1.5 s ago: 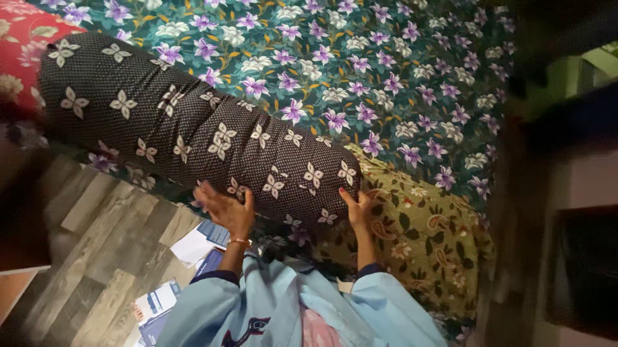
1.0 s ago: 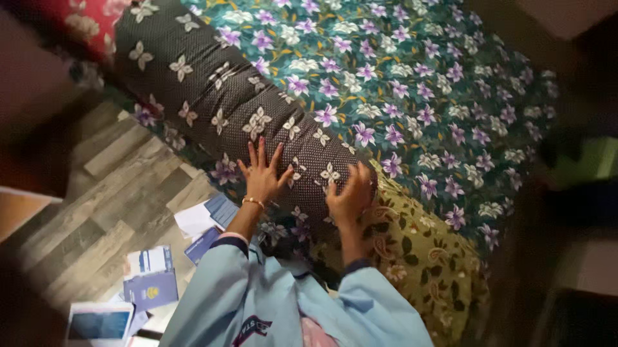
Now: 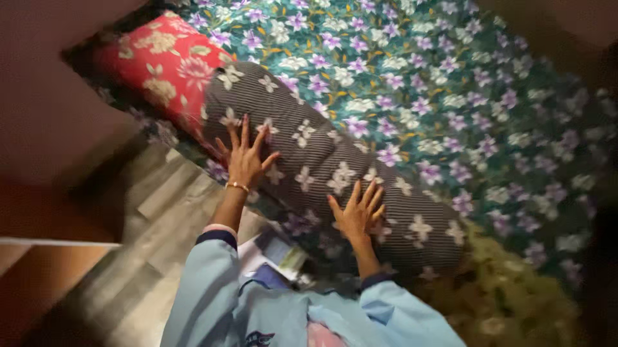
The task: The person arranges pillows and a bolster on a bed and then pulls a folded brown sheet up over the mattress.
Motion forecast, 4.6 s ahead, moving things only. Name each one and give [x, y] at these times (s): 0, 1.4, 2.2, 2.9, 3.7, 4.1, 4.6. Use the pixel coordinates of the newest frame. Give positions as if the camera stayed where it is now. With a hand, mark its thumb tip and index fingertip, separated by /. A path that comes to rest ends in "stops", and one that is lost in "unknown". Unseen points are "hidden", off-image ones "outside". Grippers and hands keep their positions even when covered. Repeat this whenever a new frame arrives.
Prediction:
red floral pillow: [166, 69] [166, 69] [199, 89] [199, 81] [204, 84] [210, 91] [201, 79]
left hand: [280, 154]/[268, 126] [236, 140]/[249, 116] [154, 50]/[136, 52] [155, 50]/[142, 57] [150, 46]/[144, 55] [155, 49]/[148, 52] [184, 56]/[183, 34]
right hand: [332, 195]/[363, 178] [337, 162]/[356, 160] [197, 71]/[221, 61] [196, 84]/[221, 77] [191, 80]/[215, 72] [193, 82]/[217, 75] [185, 65]/[210, 55]

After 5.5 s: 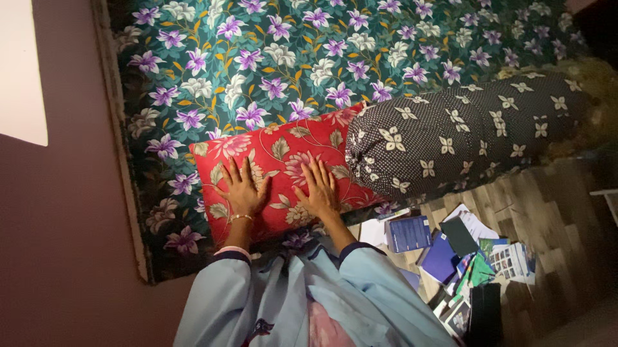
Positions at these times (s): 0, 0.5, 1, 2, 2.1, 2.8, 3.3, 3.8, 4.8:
red floral pillow: [280, 175] [280, 175] [281, 174] [268, 181] stops
left hand: [269, 177]/[245, 157] [269, 178]/[245, 158] [225, 181]/[202, 202] [195, 189]/[185, 203] [196, 190]/[185, 204] [278, 186]/[251, 166] [279, 186]/[254, 165] [286, 183]/[259, 167] [392, 173]/[380, 146]
right hand: [292, 190]/[303, 162] [309, 224]/[306, 172] [312, 216]/[311, 177] [294, 220]/[296, 183] [294, 221]/[296, 183] [298, 204]/[316, 168] [300, 203]/[318, 169] [318, 197]/[326, 176] [425, 172]/[448, 153]

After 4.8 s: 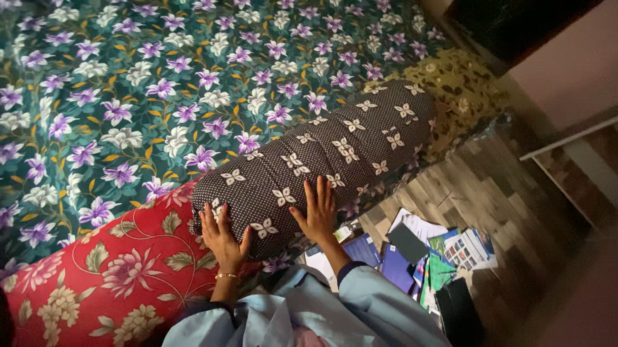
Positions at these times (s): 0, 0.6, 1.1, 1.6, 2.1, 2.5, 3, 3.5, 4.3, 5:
black dotted bolster with white flowers: [317, 164] [317, 164] [317, 164] [317, 164] [336, 174] [334, 170] [338, 169] [349, 165] [352, 165] [367, 158]
left hand: [250, 226]/[223, 205] [250, 229]/[221, 210] [249, 232]/[221, 214] [244, 241]/[212, 235] [240, 247]/[217, 248] [237, 245]/[219, 245] [233, 247]/[218, 254] [249, 238]/[221, 269] [239, 236]/[218, 270] [233, 250]/[235, 253]
right hand: [291, 209]/[308, 181] [291, 210]/[309, 184] [302, 228]/[320, 204] [322, 239]/[332, 211] [370, 174]/[375, 165] [371, 167]/[377, 159] [369, 164]/[376, 158] [406, 126]/[415, 114] [415, 103]/[427, 97] [432, 93]/[433, 100]

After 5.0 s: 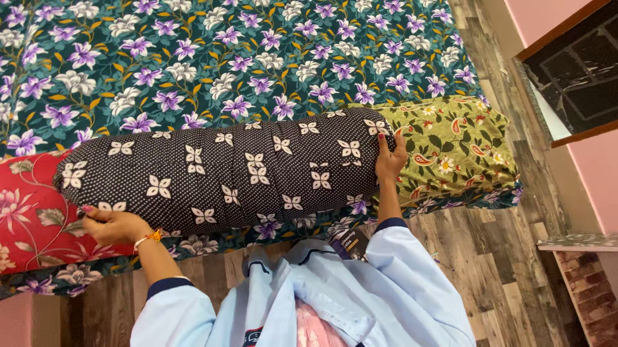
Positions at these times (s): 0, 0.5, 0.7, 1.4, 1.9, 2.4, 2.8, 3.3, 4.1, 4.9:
black dotted bolster with white flowers: [226, 173] [245, 175] [247, 177] [246, 177] [243, 171] stops
left hand: [86, 210]/[98, 215] [113, 213]/[123, 221] [115, 212]/[121, 221] [116, 214]/[114, 225] [167, 167]/[141, 154] [175, 162]/[154, 150] [171, 154]/[150, 141] [176, 151]/[157, 139] [319, 161]/[290, 151] [361, 150]/[329, 140]
right hand: [382, 133]/[386, 143] [394, 131]/[404, 134] [396, 131]/[405, 136] [396, 135]/[407, 143] [369, 146]/[386, 135] [368, 145]/[385, 131] [360, 161]/[378, 146] [361, 163]/[378, 150] [371, 194]/[378, 161] [391, 180]/[395, 155]

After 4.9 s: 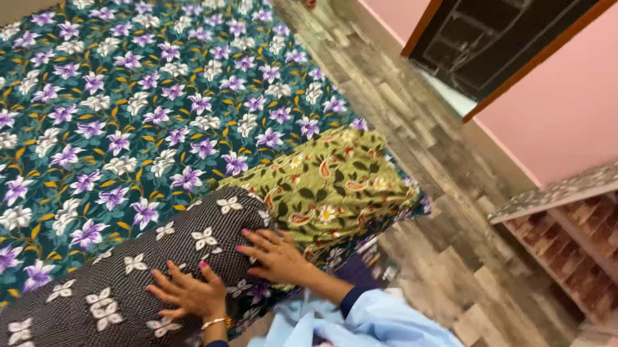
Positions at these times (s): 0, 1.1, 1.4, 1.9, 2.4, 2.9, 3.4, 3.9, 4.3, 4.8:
left hand: [203, 260]/[172, 260] [252, 234]/[219, 237] [316, 227]/[283, 211] [334, 247]/[290, 216] [331, 260]/[300, 223] [317, 260]/[288, 237] [314, 264]/[288, 237] [312, 272]/[286, 240] stops
right hand: [254, 272]/[243, 247] [294, 232]/[286, 214] [335, 193]/[340, 176] [359, 172]/[365, 171] [355, 167]/[371, 152] [314, 228]/[315, 201] stops

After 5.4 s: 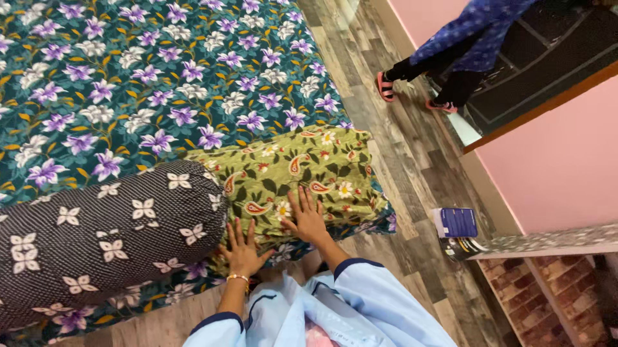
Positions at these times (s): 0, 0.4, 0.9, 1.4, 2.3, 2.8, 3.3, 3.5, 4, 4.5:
green paisley pillow: [288, 190] [288, 190] [288, 190] [288, 190] [288, 190] [286, 188] [286, 187] [282, 186] [294, 193] [298, 199]
left hand: [274, 252]/[253, 219] [283, 242]/[251, 219] [299, 214]/[256, 207] [306, 215]/[264, 203] [314, 233]/[277, 203] [302, 232]/[273, 206] [306, 232]/[279, 204] [312, 226]/[283, 199] [356, 217]/[329, 192] [362, 219]/[335, 243]
right hand: [283, 219]/[290, 192] [300, 228]/[297, 200] [328, 231]/[320, 202] [332, 231]/[324, 200] [345, 218]/[328, 198] [365, 208]/[362, 201] [382, 226]/[379, 225] [378, 218]/[377, 215] [364, 165]/[362, 167] [355, 153]/[355, 159]

